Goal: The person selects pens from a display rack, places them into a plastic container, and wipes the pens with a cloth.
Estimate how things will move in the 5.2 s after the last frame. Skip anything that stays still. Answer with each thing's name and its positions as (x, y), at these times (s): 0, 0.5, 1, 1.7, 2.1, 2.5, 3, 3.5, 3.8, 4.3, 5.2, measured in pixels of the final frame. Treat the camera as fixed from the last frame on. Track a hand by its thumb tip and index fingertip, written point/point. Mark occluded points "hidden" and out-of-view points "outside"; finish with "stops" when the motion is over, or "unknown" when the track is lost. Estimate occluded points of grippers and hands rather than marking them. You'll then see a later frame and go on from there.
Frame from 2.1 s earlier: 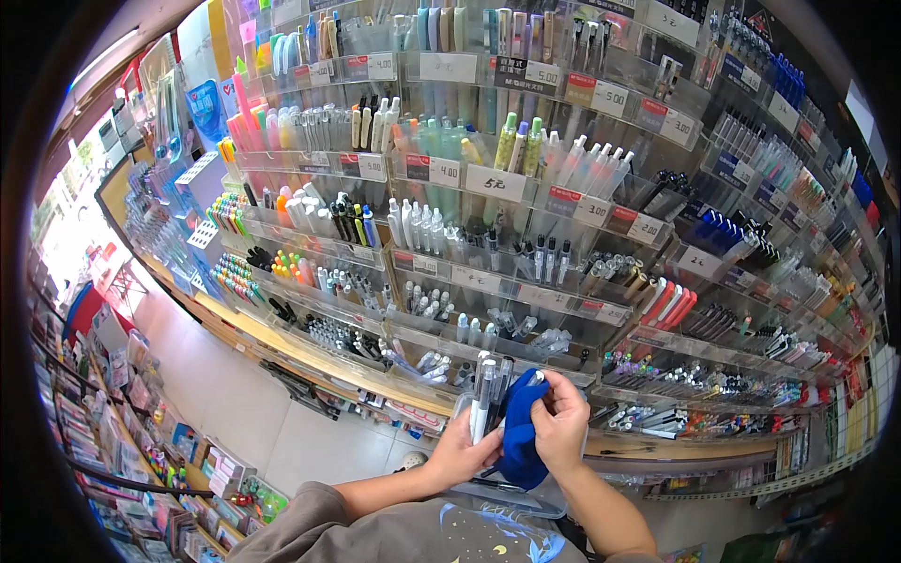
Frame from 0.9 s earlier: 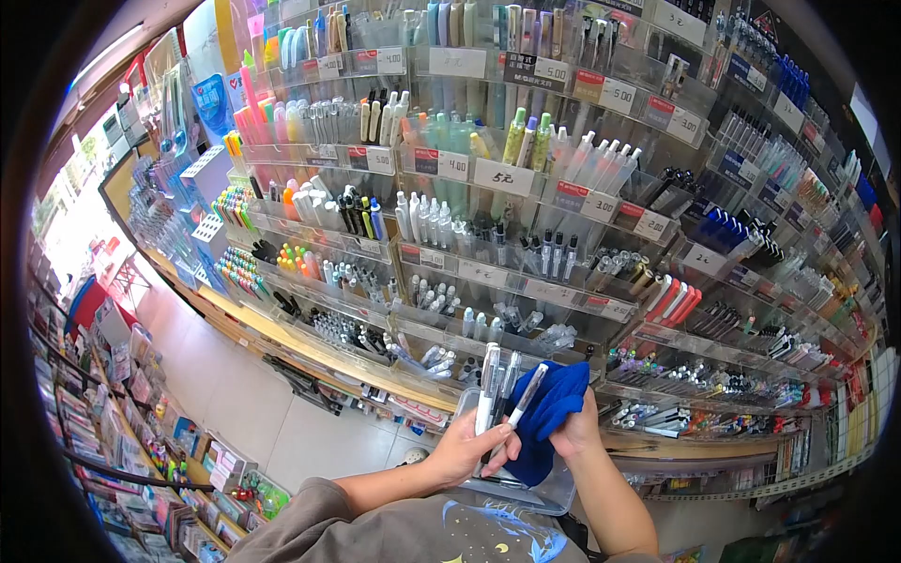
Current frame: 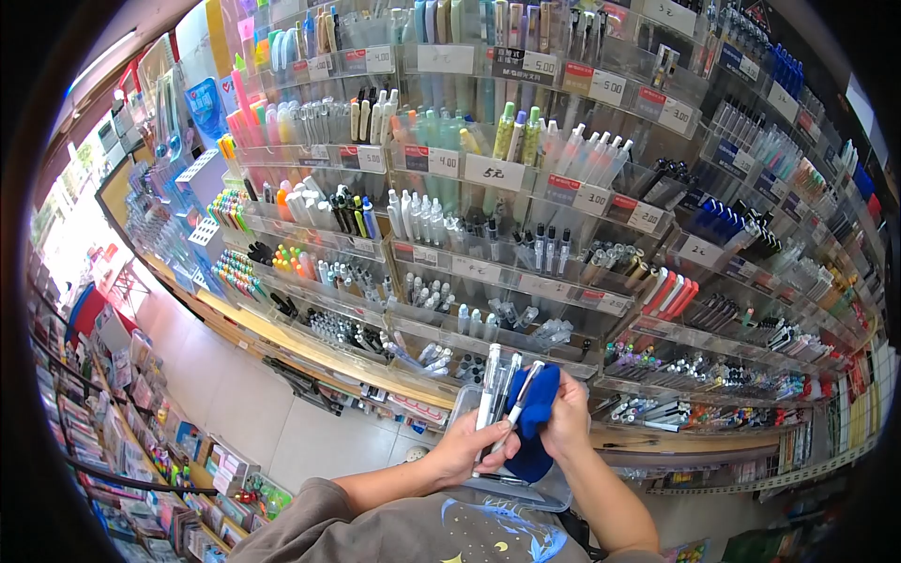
blue cloth: (535, 425) (540, 420) (514, 433) (488, 457) (513, 460) (513, 460) (513, 460) (513, 460) (513, 460) (513, 460) (509, 445)
bunch of white and black pens: (494, 390) (500, 392) (463, 375) (412, 345) (481, 387) (480, 391) (480, 393) (483, 391) (485, 391) (482, 389) (466, 380)
white pen with clear cap: (518, 405) (526, 407) (528, 384) (465, 391) (505, 437) (684, 130) outside (615, 25) (609, 43) (594, 45) hidden
left hand: (507, 424)/(510, 434) (512, 427)/(514, 435) (485, 399)/(489, 401) (445, 367)/(455, 371) (498, 424)/(504, 431) (493, 422)/(502, 428) (494, 424)/(503, 431) (496, 423)/(503, 431) (497, 423)/(505, 430) (496, 423)/(507, 428) (481, 405)/(499, 403)
right hand: (536, 380)/(530, 372) (552, 369)/(545, 360) (524, 398)/(511, 390) (506, 428)/(495, 411) (517, 400)/(511, 396) (765, 102)/(746, 85) outside outside (615, 18)/(611, 10) (609, 23)/(608, 9) (510, 425)/(515, 420)

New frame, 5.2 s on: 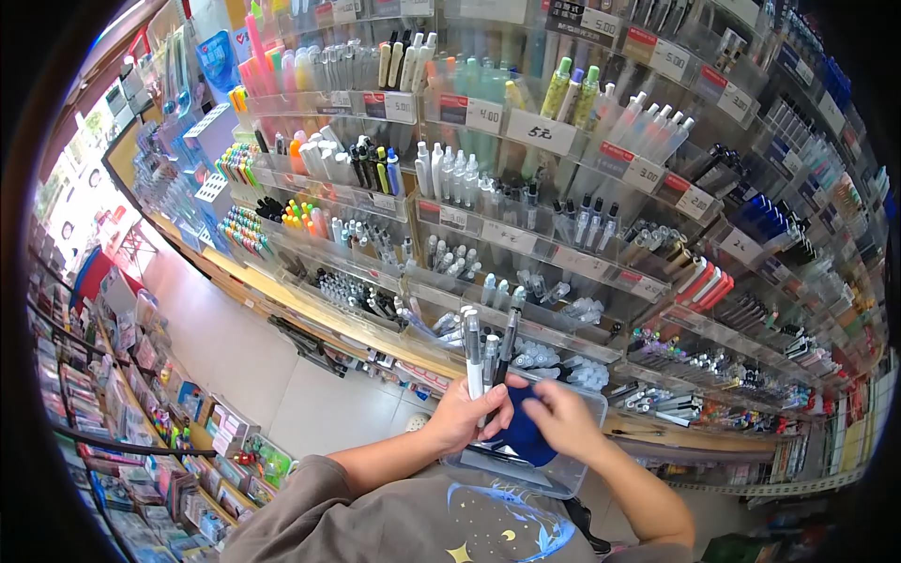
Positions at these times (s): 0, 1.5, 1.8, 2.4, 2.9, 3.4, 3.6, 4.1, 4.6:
blue cloth: (524, 428) (553, 412) (566, 397) (555, 408) (554, 410) (553, 415) (558, 415) (559, 404) (546, 416)
bunch of white and black pens: (487, 358) (520, 385) (519, 377) (520, 383) (520, 383) (521, 383) (523, 384) (519, 378) (507, 380)
left hand: (503, 386)/(519, 384) (527, 421)/(537, 425) (520, 415)/(534, 423) (527, 418)/(539, 422) (529, 418)/(539, 423) (528, 419)/(538, 424) (530, 422)/(540, 427) (519, 413)/(535, 427) (520, 403)/(526, 409)
right hand: (527, 407)/(532, 401) (567, 366)/(587, 368) (614, 346)/(616, 348) (558, 373)/(586, 360) (558, 371)/(577, 352) (560, 372)/(569, 359) (576, 361)/(576, 361) (601, 355)/(584, 342) (566, 375)/(566, 356)

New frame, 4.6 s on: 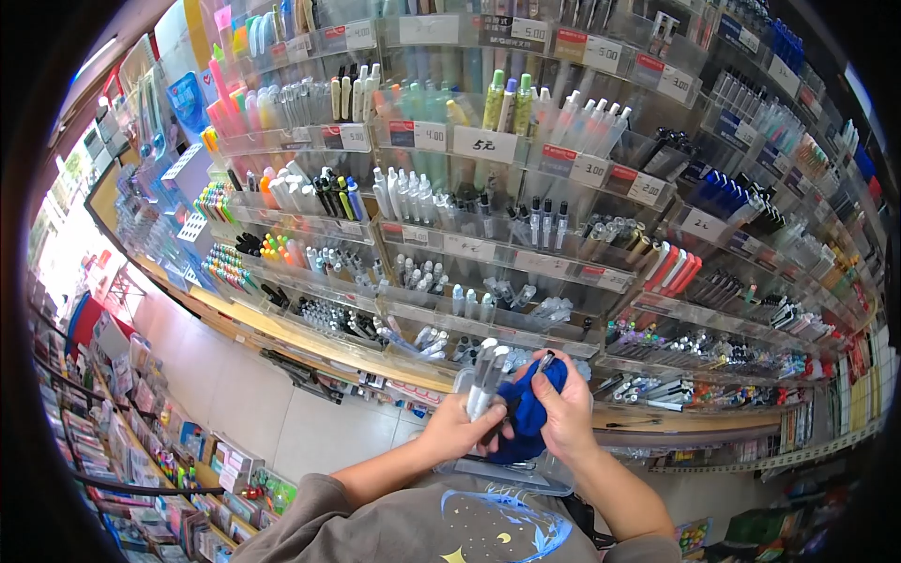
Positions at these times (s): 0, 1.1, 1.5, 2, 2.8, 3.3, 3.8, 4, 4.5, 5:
blue cloth: (527, 415) (503, 431) (526, 406) (533, 411) (536, 418) (537, 415) (538, 412) (533, 415) (535, 414) (545, 415)
bunch of white and black pens: (486, 384) (455, 354) (483, 373) (490, 381) (492, 391) stops
left hand: (501, 405)/(508, 411) (477, 379)/(493, 391) (501, 407)/(508, 415) (504, 405)/(508, 401) (509, 413)/(515, 426) (508, 414)/(513, 429) (505, 412)/(512, 426) (503, 410)/(510, 424) (504, 411)/(511, 425) (507, 415)/(512, 431)
right hand: (539, 373)/(539, 355) (490, 426)/(500, 397) (530, 376)/(535, 347) (548, 360)/(554, 346) (558, 373)/(564, 361) (558, 367)/(565, 359) (554, 365)/(569, 347) (534, 378)/(561, 349) (539, 376)/(564, 349) (568, 357)/(576, 349)

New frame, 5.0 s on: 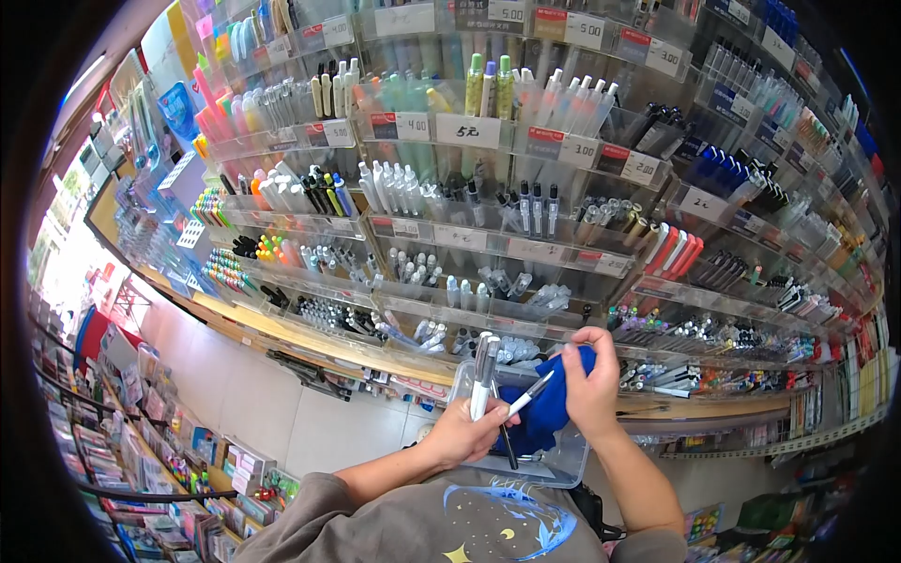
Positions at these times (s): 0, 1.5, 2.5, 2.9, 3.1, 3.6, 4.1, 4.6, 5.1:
blue cloth: (545, 407) (511, 427) (530, 410) (525, 413) (529, 413) (526, 417) (528, 411) (533, 410) (545, 400)
bunch of white and black pens: (486, 383) (469, 384) (470, 369) (502, 389) stops
left hand: (507, 408)/(513, 423) (498, 405)/(512, 393) (493, 391)/(500, 383) (511, 414)/(509, 408) (509, 408)/(512, 415) (512, 413)/(512, 414) (512, 408)/(512, 414) (514, 410)/(514, 417) (512, 408)/(516, 426)
right hand: (567, 346)/(576, 338) (503, 412)/(529, 353) (544, 375)/(561, 339) (520, 379)/(539, 347) (540, 375)/(553, 345) (534, 373)/(548, 351) (526, 376)/(551, 346) (530, 376)/(555, 347) (582, 342)/(572, 339)

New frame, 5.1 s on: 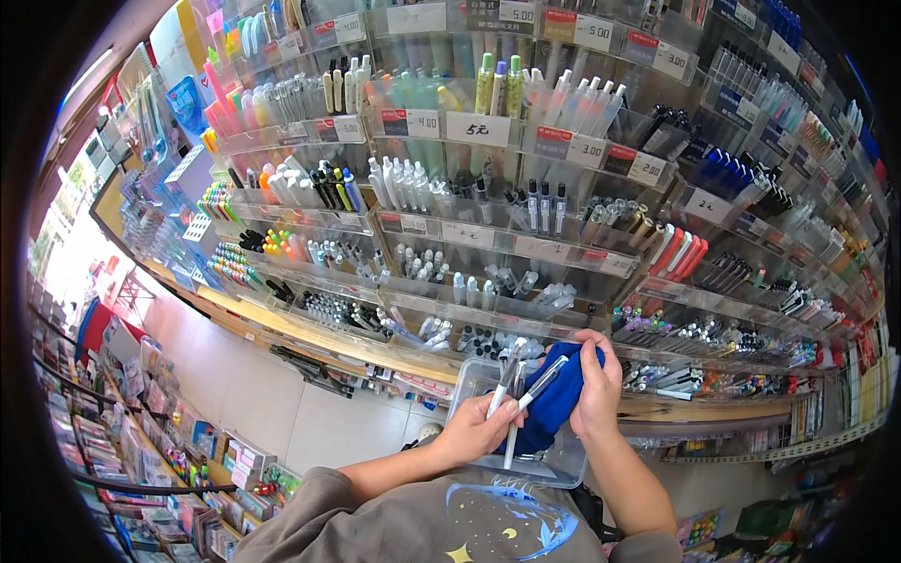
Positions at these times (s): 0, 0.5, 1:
blue cloth: (549, 398) (524, 410) (524, 422)
bunch of white and black pens: (511, 388) (504, 384) (493, 374)
left hand: (515, 405)/(519, 423) (508, 398)/(514, 412) (500, 387)/(509, 394)
right hand: (586, 341)/(577, 337) (524, 377)/(543, 356) (519, 402)/(543, 357)

